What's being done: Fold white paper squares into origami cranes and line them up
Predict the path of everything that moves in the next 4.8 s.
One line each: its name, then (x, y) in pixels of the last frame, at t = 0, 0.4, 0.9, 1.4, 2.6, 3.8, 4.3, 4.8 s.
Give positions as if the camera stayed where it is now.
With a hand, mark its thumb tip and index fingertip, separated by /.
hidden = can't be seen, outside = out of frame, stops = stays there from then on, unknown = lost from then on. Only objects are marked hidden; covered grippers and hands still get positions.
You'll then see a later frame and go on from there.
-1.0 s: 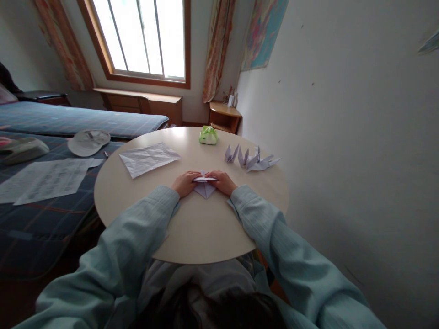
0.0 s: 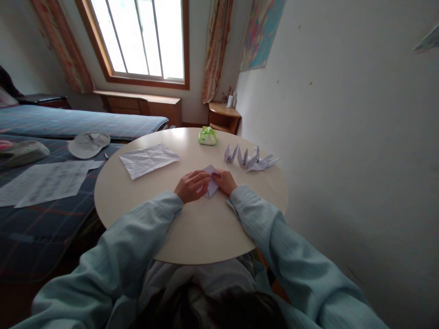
partly folded white origami paper: (211, 181) (206, 179) (208, 177) (205, 174) (204, 179) (198, 175) stops
left hand: (208, 184)/(212, 183) (210, 186)/(214, 181) (209, 179)/(214, 172) (207, 181)/(212, 171) (210, 179)/(207, 179) (205, 177)/(201, 179) (202, 175)/(197, 176) (203, 174)/(201, 173)
right hand: (212, 175)/(209, 177) (213, 176)/(212, 175) (217, 169)/(219, 171) (212, 175)/(212, 179) (212, 178)/(210, 173) (207, 179)/(206, 180) (207, 180)/(207, 177) (209, 180)/(208, 172)

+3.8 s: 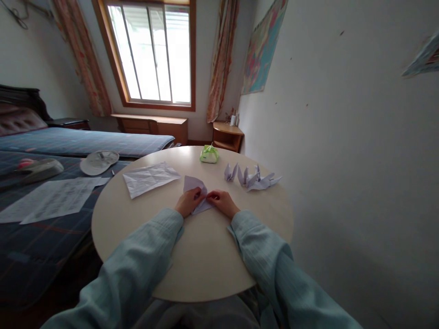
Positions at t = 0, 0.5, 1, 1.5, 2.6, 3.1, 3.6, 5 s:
partly folded white origami paper: (198, 194) (198, 194) (200, 193) (204, 190) (205, 191) (205, 193) (206, 196) (204, 197)
left hand: (205, 196)/(201, 198) (202, 194)/(197, 195) (203, 193)/(201, 191) (208, 199)/(212, 197) (208, 201)/(212, 192) (207, 208)/(211, 194) (209, 205)/(211, 197) (206, 201)/(210, 199)
right hand: (207, 198)/(206, 199) (207, 199)/(207, 196) (209, 199)/(208, 191) (209, 194)/(213, 185) (209, 196)/(215, 187) (207, 200)/(211, 187) (205, 208)/(209, 187) (202, 212)/(205, 187)

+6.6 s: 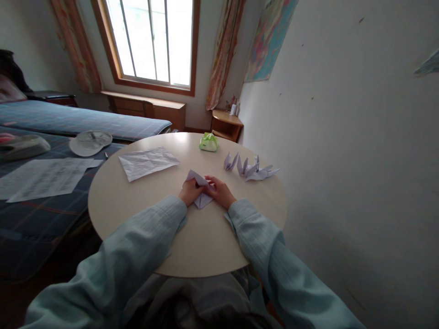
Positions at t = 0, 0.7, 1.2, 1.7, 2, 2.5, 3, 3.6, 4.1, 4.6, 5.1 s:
partly folded white origami paper: (201, 189) (200, 190) (200, 190) (202, 191) (203, 191) (205, 183) (204, 190) (208, 189) (209, 183) stops
left hand: (205, 187)/(205, 184) (202, 187)/(205, 185) (203, 187)/(204, 184) (201, 187)/(204, 184) (201, 184)/(204, 183) (196, 177)/(200, 174) (205, 191)/(201, 170) (207, 193)/(204, 169) (201, 187)/(199, 173) (198, 187)/(201, 180) (198, 187)/(203, 184)
right hand: (204, 191)/(203, 178) (203, 193)/(203, 178) (202, 194)/(202, 178) (204, 191)/(202, 181) (208, 186)/(204, 185) (215, 182)/(214, 183) (212, 185)/(207, 185) (208, 186)/(210, 186) (219, 181)/(219, 179) stops

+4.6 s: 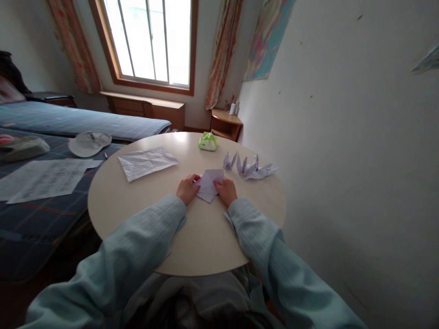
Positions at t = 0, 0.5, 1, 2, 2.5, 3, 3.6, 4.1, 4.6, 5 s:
partly folded white origami paper: (209, 185) (210, 185) (210, 186) (210, 191) (207, 196) (207, 198) (208, 194) (210, 192) stops
left hand: (198, 186)/(201, 179) (198, 186)/(203, 183) (200, 187)/(206, 189) (202, 187)/(207, 187) (201, 185)/(205, 183) (205, 181)/(204, 181) (200, 186)/(204, 187) (210, 193)/(209, 182) (212, 201)/(208, 182) (210, 190)/(206, 187)
right hand: (216, 181)/(216, 181) (216, 180)/(217, 181) (216, 181)/(216, 181) (206, 183)/(213, 184) (207, 187)/(206, 187) (204, 189)/(206, 189) (213, 185)/(213, 179) (215, 183)/(215, 176) (213, 184)/(213, 178) (212, 185)/(210, 181)

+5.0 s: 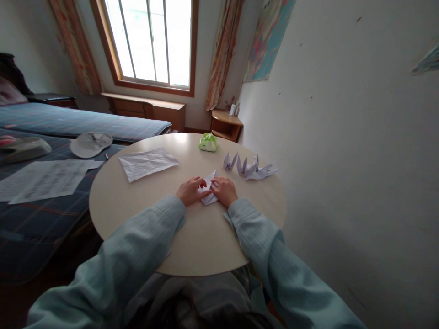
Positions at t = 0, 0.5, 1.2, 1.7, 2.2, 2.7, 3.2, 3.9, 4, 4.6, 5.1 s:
partly folded white origami paper: (209, 189) (207, 186) (200, 190) (199, 188) (200, 187) (202, 182) (210, 182) (208, 184) (208, 184) (209, 183) (202, 185)
left hand: (210, 191)/(206, 188) (199, 186)/(200, 187) (191, 184)/(193, 186) (191, 193)/(193, 184) (197, 178)/(189, 175) (194, 178)/(192, 178) (204, 192)/(206, 193) (207, 197)/(209, 187) (207, 201)/(210, 187) (205, 194)/(207, 190) (197, 179)/(200, 179)
right hand: (212, 186)/(211, 182) (216, 185)/(214, 176) (205, 191)/(202, 185) (199, 197)/(201, 184) (205, 188)/(201, 181) (214, 178)/(211, 170) (219, 176)/(216, 169) (210, 184)/(204, 182) (210, 184)/(204, 182) (209, 183)/(204, 182) (202, 192)/(200, 181)

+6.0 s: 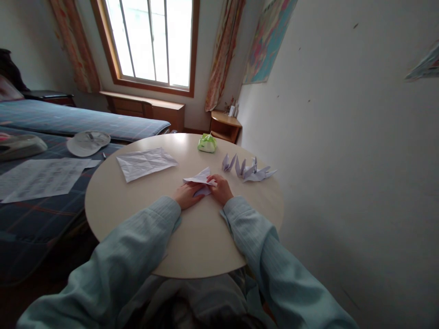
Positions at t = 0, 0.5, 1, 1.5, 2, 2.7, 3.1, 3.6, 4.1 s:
left hand: (203, 196)/(207, 185) (200, 192)/(203, 182) (200, 190)/(198, 173) (199, 190)/(201, 176) (205, 193)/(204, 184) (200, 189)/(201, 185) (198, 188)/(201, 184) (200, 189)/(203, 184) (201, 193)/(203, 189)
right hand: (210, 184)/(207, 182) (213, 182)/(213, 182) (204, 183)/(211, 184) (204, 185)/(208, 188) (206, 185)/(202, 183) (206, 185)/(203, 183) (208, 180)/(211, 184) (203, 186)/(205, 175) (200, 188)/(202, 179)

